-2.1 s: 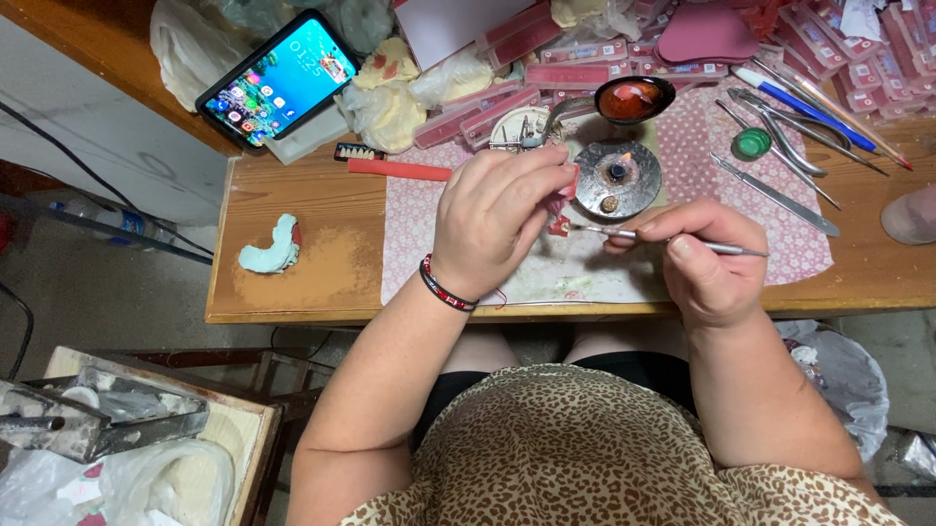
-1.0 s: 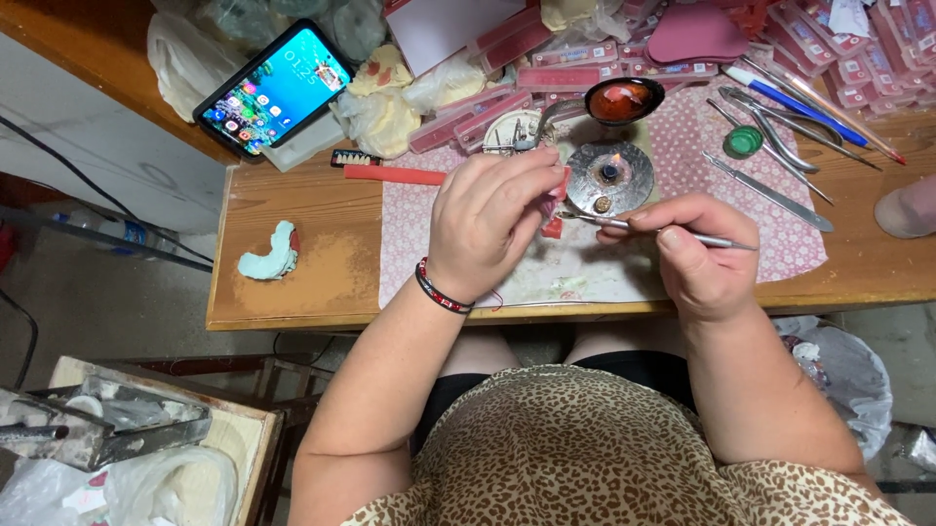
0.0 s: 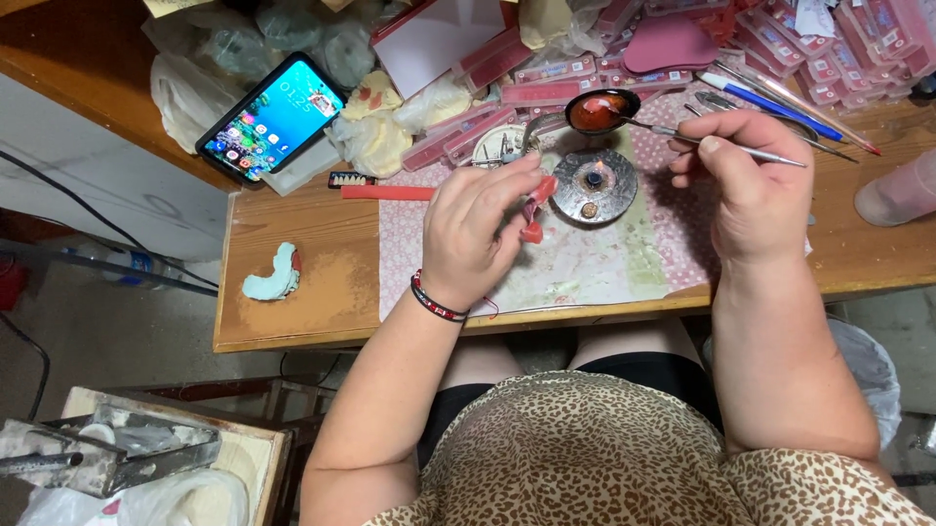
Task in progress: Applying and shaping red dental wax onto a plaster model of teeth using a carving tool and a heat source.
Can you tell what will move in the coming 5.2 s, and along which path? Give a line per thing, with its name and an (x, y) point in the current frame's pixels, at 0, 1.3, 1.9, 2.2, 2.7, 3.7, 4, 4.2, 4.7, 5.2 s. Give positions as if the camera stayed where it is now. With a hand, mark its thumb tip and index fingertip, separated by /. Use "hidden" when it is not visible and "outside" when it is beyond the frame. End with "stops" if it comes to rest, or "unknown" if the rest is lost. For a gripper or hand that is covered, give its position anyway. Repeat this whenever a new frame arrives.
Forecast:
metal wax carving tool: (705, 142) (608, 214) (668, 171) (676, 178) (673, 183) (669, 221) (637, 230) stops
pink denture plate with red wax blocks: (535, 209) (561, 229) (541, 181) (543, 183) (547, 189) stops
left hand: (508, 208)/(535, 178) (548, 243)/(551, 230) (525, 207)/(523, 188) (516, 200)/(518, 185) (521, 202)/(519, 193) (533, 212)/(527, 205) (532, 214)/(526, 209) stops
right hand: (703, 142)/(687, 128) (561, 215)/(572, 222) (663, 164)/(648, 152) (673, 165)/(649, 163) (676, 166)/(648, 167) (671, 211)/(642, 205) (641, 235)/(611, 225) (636, 239)/(608, 228) (647, 227)/(618, 216) (644, 229)/(615, 219)

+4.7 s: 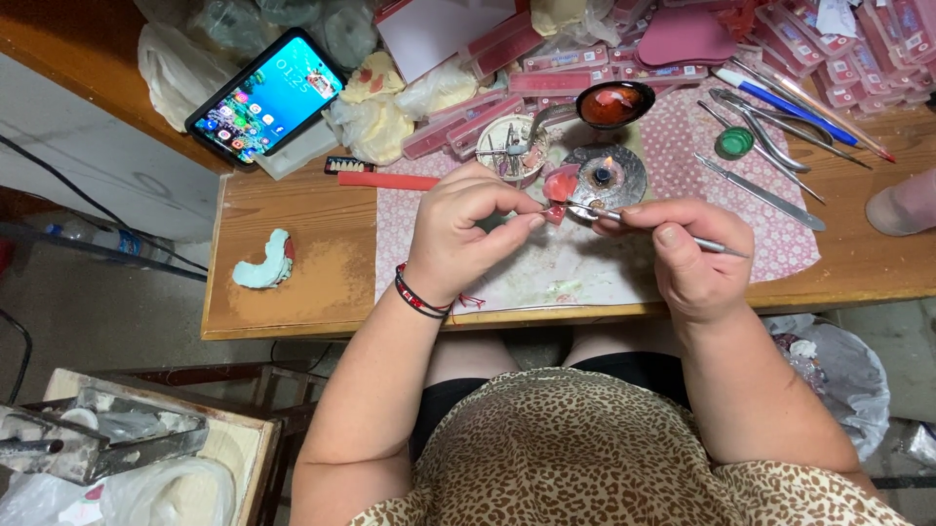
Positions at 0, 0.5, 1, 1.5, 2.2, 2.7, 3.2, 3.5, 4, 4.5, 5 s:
metal wax carving tool: (652, 229) (654, 233) (654, 236) (654, 240) (643, 242) (668, 230) (737, 131) (729, 135) (751, 170) (711, 193) (686, 197)
pink denture plate with red wax blocks: (560, 190) (560, 191) (560, 189) (559, 189) (558, 192) (558, 189) (543, 169) (538, 164) (531, 170) (527, 184) (456, 205)
left hand: (539, 214)/(535, 211) (539, 216)/(534, 211) (539, 216)/(534, 210) (539, 215)/(534, 208) (542, 217)/(536, 210) (540, 214)/(534, 208) (516, 195)/(515, 184) (512, 190)/(510, 179) (495, 187)/(492, 177) (490, 195)/(488, 185) (435, 192)/(447, 190)
right hand: (659, 230)/(629, 217) (656, 232)/(625, 220) (663, 240)/(632, 226) (665, 245)/(636, 232) (649, 250)/(621, 234) (654, 227)/(629, 212) (730, 120)/(714, 115) (722, 129)/(712, 122) (736, 238)/(721, 136) (700, 195)/(696, 181) (523, 246)/(521, 215)

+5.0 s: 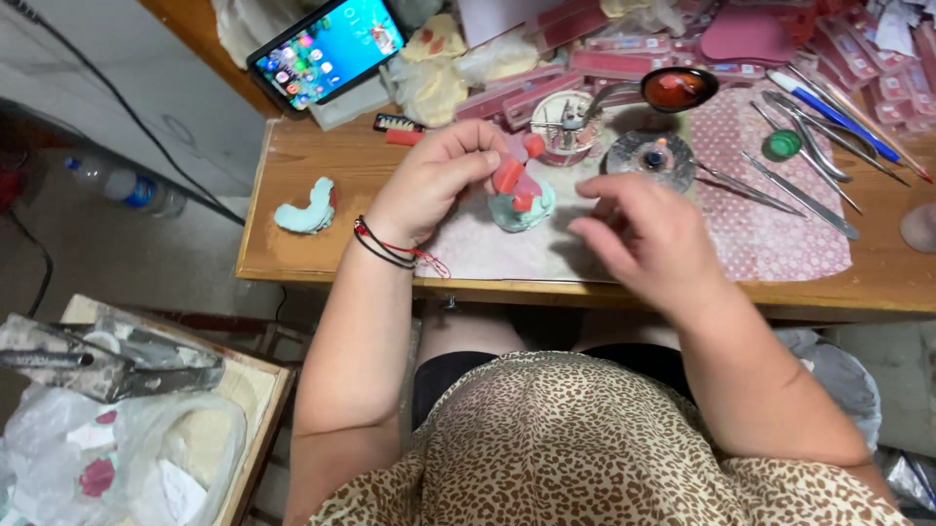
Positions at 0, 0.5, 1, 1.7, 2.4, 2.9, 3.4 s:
pink denture plate with red wax blocks: (518, 169) (512, 192) (511, 197) (514, 198) (530, 223) (548, 238) (560, 236)
pale green plaster teeth model: (522, 206) (522, 206) (530, 195) (532, 194) (533, 213) (562, 236) (569, 232)
left hand: (499, 154)/(510, 154) (498, 196)/(508, 193) (478, 208)/(479, 171) (516, 231)/(510, 198) (527, 227)/(515, 179) (544, 240)/(552, 212) (557, 230)/(560, 215)
right hand: (576, 219)/(581, 188) (538, 214)/(534, 202) (547, 214)/(531, 199) (552, 220)/(534, 208) (556, 232)/(564, 205) (562, 230)/(561, 213) (551, 263)/(565, 202)

